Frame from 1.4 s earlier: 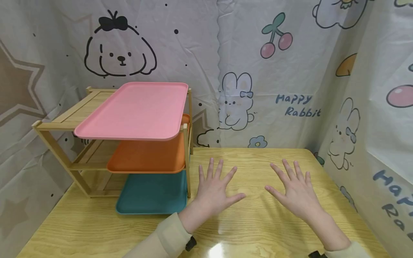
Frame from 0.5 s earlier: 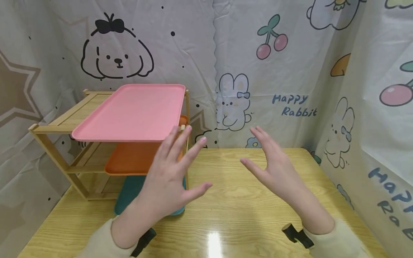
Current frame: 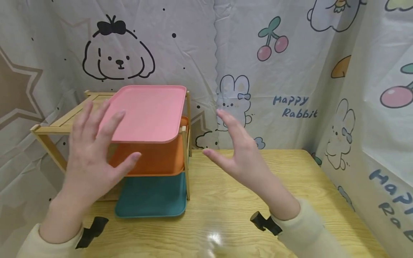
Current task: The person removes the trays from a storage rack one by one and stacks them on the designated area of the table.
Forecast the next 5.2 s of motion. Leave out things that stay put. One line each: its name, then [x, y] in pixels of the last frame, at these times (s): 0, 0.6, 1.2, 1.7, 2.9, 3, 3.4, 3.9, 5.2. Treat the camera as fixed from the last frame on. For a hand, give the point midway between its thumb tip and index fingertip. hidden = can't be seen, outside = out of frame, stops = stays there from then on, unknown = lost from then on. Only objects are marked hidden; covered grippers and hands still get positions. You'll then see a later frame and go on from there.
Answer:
pink tray: [139, 112] [139, 112] [139, 112] [141, 114] [167, 117] [168, 117] [167, 117] [167, 118] [178, 115]
left hand: [133, 133] [68, 124] [74, 128] stops
right hand: [210, 132] [173, 137] [168, 143] [175, 143] [217, 126] [219, 125] [207, 132] [219, 129] [235, 112]

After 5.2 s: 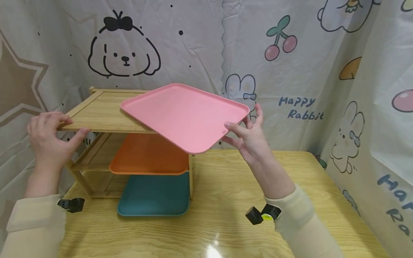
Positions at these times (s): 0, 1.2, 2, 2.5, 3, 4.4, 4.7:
pink tray: [185, 114] [205, 118] [232, 122] [247, 124] [264, 129] [254, 163] [250, 169]
left hand: [81, 127] [93, 128] stops
right hand: [242, 113] [259, 115] [284, 115] [298, 118] [312, 120] [288, 153] [283, 157]

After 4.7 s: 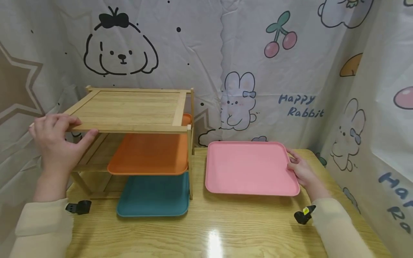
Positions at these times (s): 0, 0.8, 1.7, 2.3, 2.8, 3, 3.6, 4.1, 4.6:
right hand: [283, 155] [278, 158] [278, 163] [277, 150] [271, 142] [267, 141] [248, 152] [210, 170] [179, 180]

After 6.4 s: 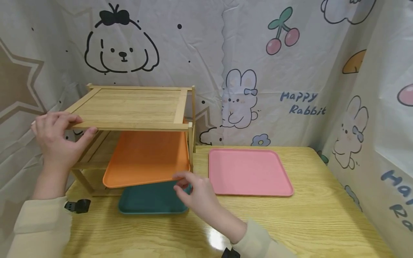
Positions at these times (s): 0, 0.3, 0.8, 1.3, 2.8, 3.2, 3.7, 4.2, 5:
orange tray: [149, 153] [149, 153] [149, 153] [148, 159] [141, 180] [141, 187] [147, 198] [158, 204] [206, 204]
right hand: [176, 183] [178, 186] [177, 170] [180, 174] [189, 181] [196, 183] [208, 180] [219, 176] [258, 167]

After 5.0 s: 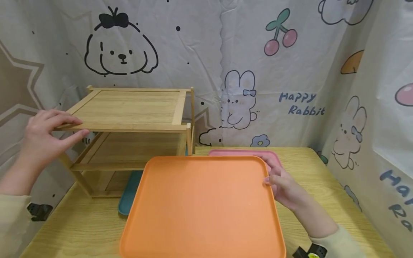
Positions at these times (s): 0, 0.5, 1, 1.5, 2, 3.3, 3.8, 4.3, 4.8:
orange tray: [205, 205] [234, 205] [263, 198] [264, 180] [259, 172] [253, 169] [250, 170] stops
right hand: [256, 168] [276, 163] [299, 158] [302, 152] [294, 148] [285, 159] [282, 164] [281, 165] [282, 162]

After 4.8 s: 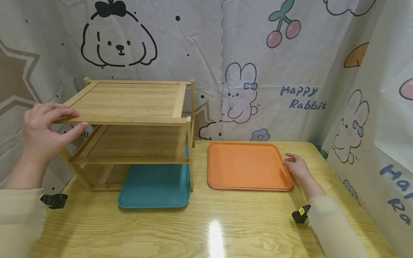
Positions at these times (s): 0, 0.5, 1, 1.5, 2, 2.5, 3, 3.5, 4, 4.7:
teal tray: [156, 180] [156, 180] [156, 180] [156, 180] [156, 180] [156, 180] [157, 179] [156, 182] [154, 193] [152, 198]
right hand: [282, 157] [276, 149] [253, 158] [226, 174] [205, 189] [192, 191] [188, 192] [187, 196] [190, 202] [194, 201]

